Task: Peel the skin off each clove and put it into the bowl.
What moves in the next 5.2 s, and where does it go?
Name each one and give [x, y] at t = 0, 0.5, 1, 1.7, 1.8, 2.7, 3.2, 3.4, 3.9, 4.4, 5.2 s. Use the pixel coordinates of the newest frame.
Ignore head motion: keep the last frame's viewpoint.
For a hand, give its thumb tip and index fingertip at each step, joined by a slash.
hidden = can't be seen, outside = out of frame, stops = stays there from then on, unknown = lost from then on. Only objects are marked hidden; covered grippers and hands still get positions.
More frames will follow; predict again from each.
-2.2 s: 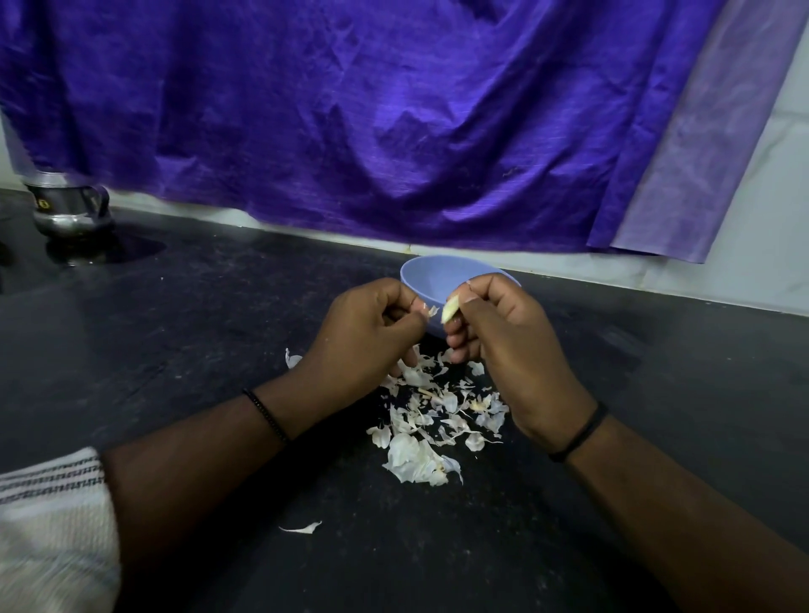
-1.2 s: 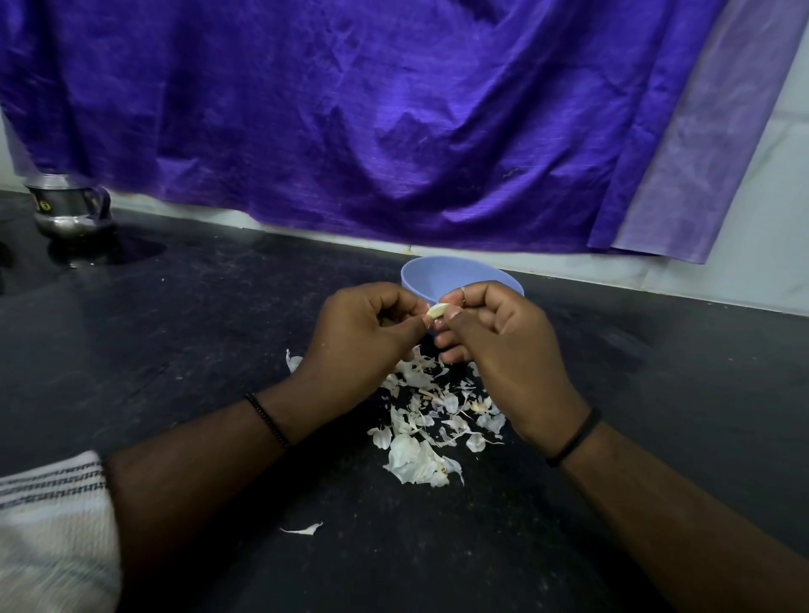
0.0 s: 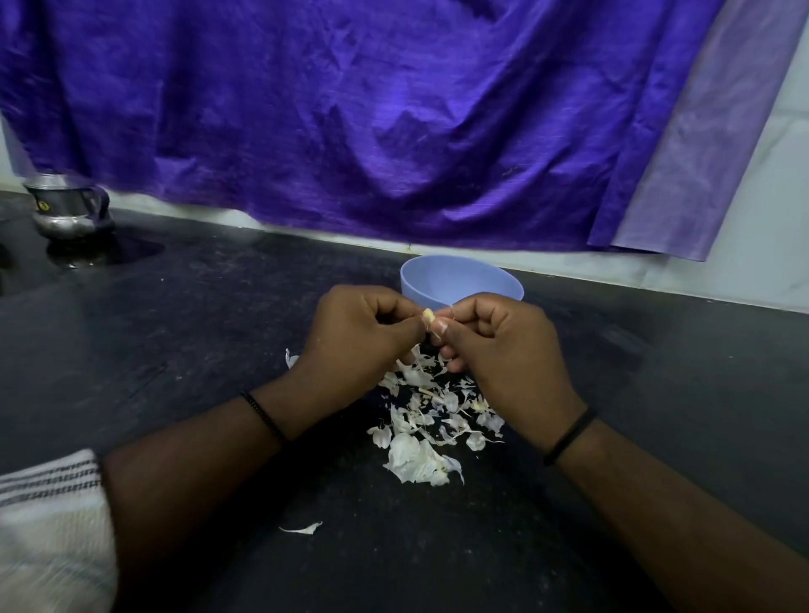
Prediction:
pale garlic clove: [429, 317] [429, 316] [430, 318] [429, 327] [429, 326] [428, 334] [427, 333] [425, 336] [426, 336] [435, 334] [430, 316]
left hand: [424, 318]/[426, 323] [419, 316]/[422, 325] [418, 315]/[428, 324] [414, 327]/[423, 338] [416, 329]/[425, 339] [418, 336]/[424, 348] [414, 341]/[423, 351] [415, 340]/[423, 352] [414, 340]/[425, 352] [427, 336]/[426, 350] [426, 321]/[431, 321]

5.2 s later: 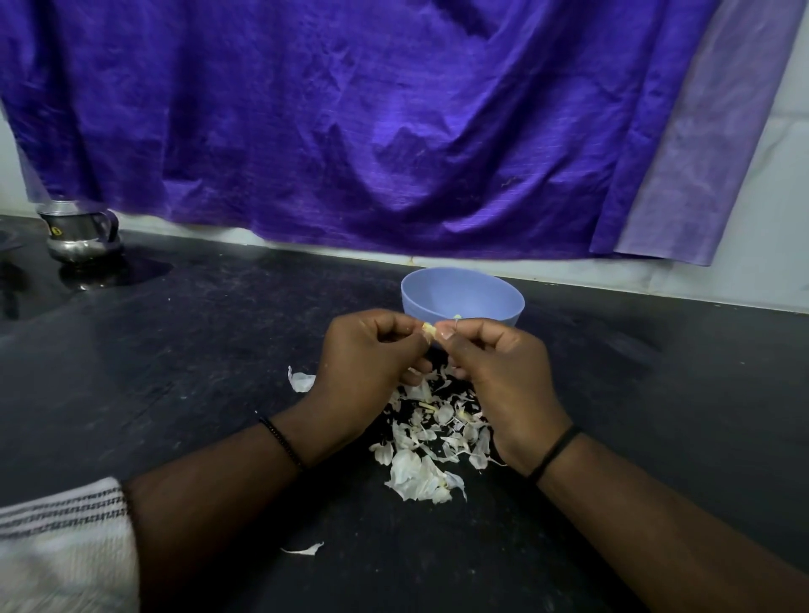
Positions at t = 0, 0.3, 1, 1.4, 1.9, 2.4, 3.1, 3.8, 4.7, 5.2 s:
pale garlic clove: [430, 330] [426, 332] [429, 340] [429, 344] [431, 347] [434, 351] [431, 354] [431, 350] [429, 351] [438, 348]
left hand: [426, 336]/[430, 335] [424, 337]/[427, 340] [423, 340]/[424, 345] [420, 345]/[421, 351] [418, 351]/[421, 354] [419, 347]/[424, 355] [418, 355]/[423, 361] [433, 352]/[434, 360] [422, 354]/[423, 365] [421, 353]/[424, 360]
right hand: [440, 330]/[436, 329] [433, 334]/[431, 333] [438, 341]/[430, 340] [434, 343]/[426, 333] [443, 349]/[427, 344] [439, 355]/[432, 344] [440, 347]/[430, 346] [440, 353]/[424, 334] [441, 354]/[415, 345] [452, 342]/[421, 334]

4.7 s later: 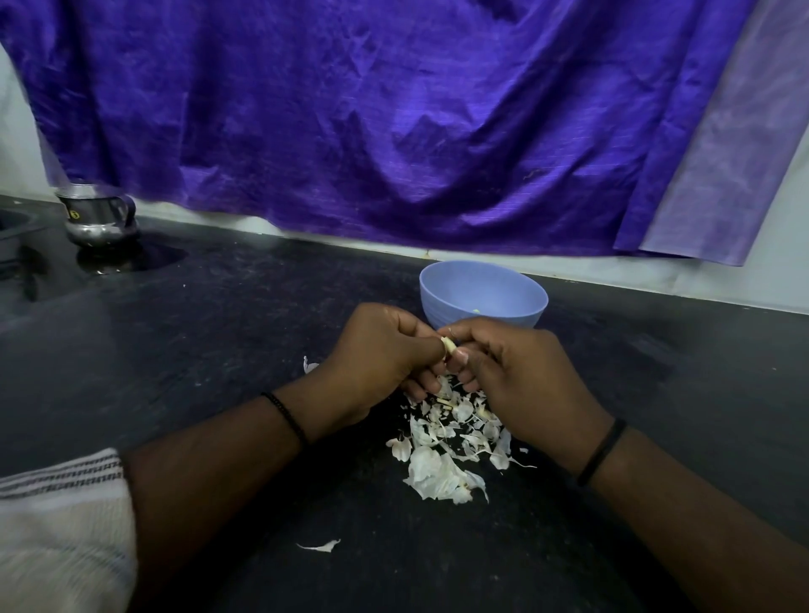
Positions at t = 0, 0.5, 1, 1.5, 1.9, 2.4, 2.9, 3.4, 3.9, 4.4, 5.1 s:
pale garlic clove: [449, 345] [458, 342] [461, 337] [464, 332] [457, 333] [457, 322] [462, 333] [464, 331] [462, 331] [464, 342] [464, 337]
left hand: [441, 348]/[443, 360] [440, 347]/[443, 354] [441, 322]/[440, 351] [448, 333]/[459, 319] [453, 338]/[460, 326] [444, 324]/[456, 319] [453, 332]/[463, 326] [455, 331]/[466, 326] [454, 331]/[455, 325] [449, 344]/[449, 345] [438, 323]/[435, 337]
right hand: [461, 349]/[434, 339] [472, 337]/[441, 327] [468, 336]/[446, 323] [466, 338]/[466, 327] [464, 337]/[466, 327] [468, 330]/[467, 320] [471, 339]/[470, 337] [467, 325]/[470, 333] [470, 328]/[470, 326] [469, 340]/[466, 343] [477, 330]/[468, 326]

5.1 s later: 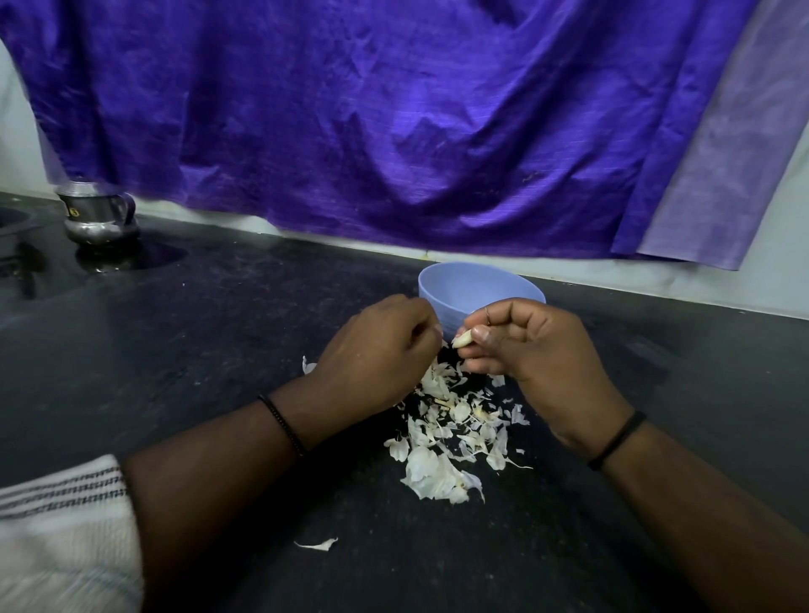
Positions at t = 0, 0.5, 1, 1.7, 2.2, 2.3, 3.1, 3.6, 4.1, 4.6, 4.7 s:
pale garlic clove: [463, 339] [470, 330] [472, 328] [472, 328] [472, 324] [469, 325] [457, 334] stops
left hand: [436, 325]/[434, 338] [452, 345]/[455, 329] [456, 334]/[456, 323] [456, 328]/[465, 320] [452, 324]/[451, 328] [451, 324]/[447, 330] [445, 326]/[448, 331] [449, 327]/[447, 336] [443, 316]/[441, 327] stops
right hand: [475, 332]/[467, 328] [484, 319]/[476, 320] [481, 317]/[468, 322] [481, 316]/[469, 321] [482, 313]/[469, 317] [479, 315]/[466, 317] [469, 329]/[471, 309] [469, 331]/[474, 304] [468, 322]/[468, 318] [466, 331]/[461, 320] [465, 329]/[460, 320]

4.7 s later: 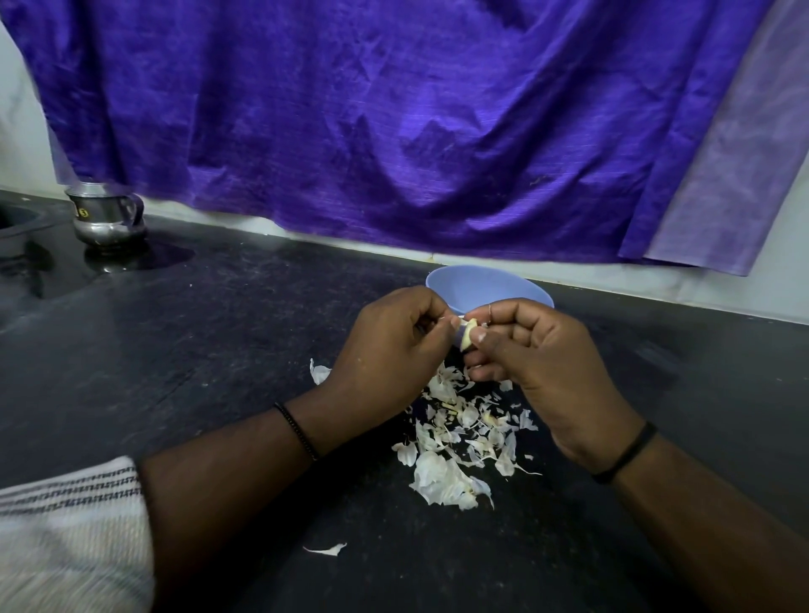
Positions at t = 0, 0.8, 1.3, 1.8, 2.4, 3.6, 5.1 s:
left hand: [454, 318]/[449, 328] [458, 329]/[456, 337] [453, 342]/[449, 350] [439, 337]/[441, 347] [450, 339]/[451, 336] [451, 340]/[451, 354] [412, 318]/[423, 328]
right hand: [474, 333]/[469, 324] [471, 342]/[468, 332] [464, 347]/[460, 342] [473, 336]/[454, 351] [470, 338]/[465, 341] [465, 337]/[459, 345] [494, 260]/[489, 268]

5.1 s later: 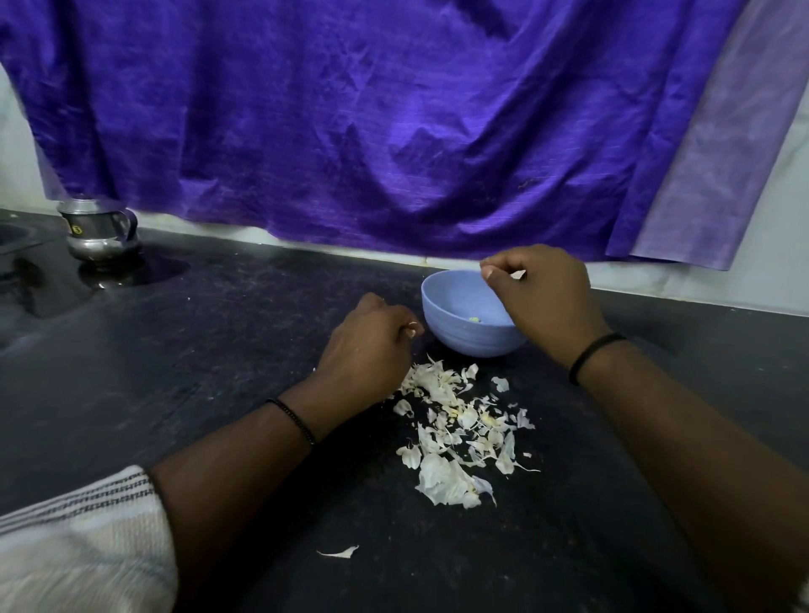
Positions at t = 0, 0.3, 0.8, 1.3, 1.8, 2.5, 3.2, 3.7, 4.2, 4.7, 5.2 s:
small garlic clove: hidden hidden hidden hidden [449, 403] [458, 361] [453, 360] [457, 361] [465, 356] [466, 339] hidden
left hand: [410, 325]/[421, 334] [402, 341]/[394, 333] [415, 323]/[405, 341] [432, 343]/[394, 359] [420, 337]/[430, 328] [451, 357]/[442, 371] [444, 355]/[445, 361] [451, 357]/[447, 369] [454, 351]/[452, 361] [455, 340]/[444, 348] [469, 341]/[464, 355]
right hand: [487, 266]/[483, 273] [442, 363]/[446, 363] [437, 380]/[441, 384] [464, 379]/[485, 380] [455, 399]/[451, 400] [471, 377]/[467, 371] [451, 356]/[462, 378] [460, 357]/[479, 385] [467, 357]/[469, 382] [471, 334]/[475, 360] [477, 318]/[498, 371]

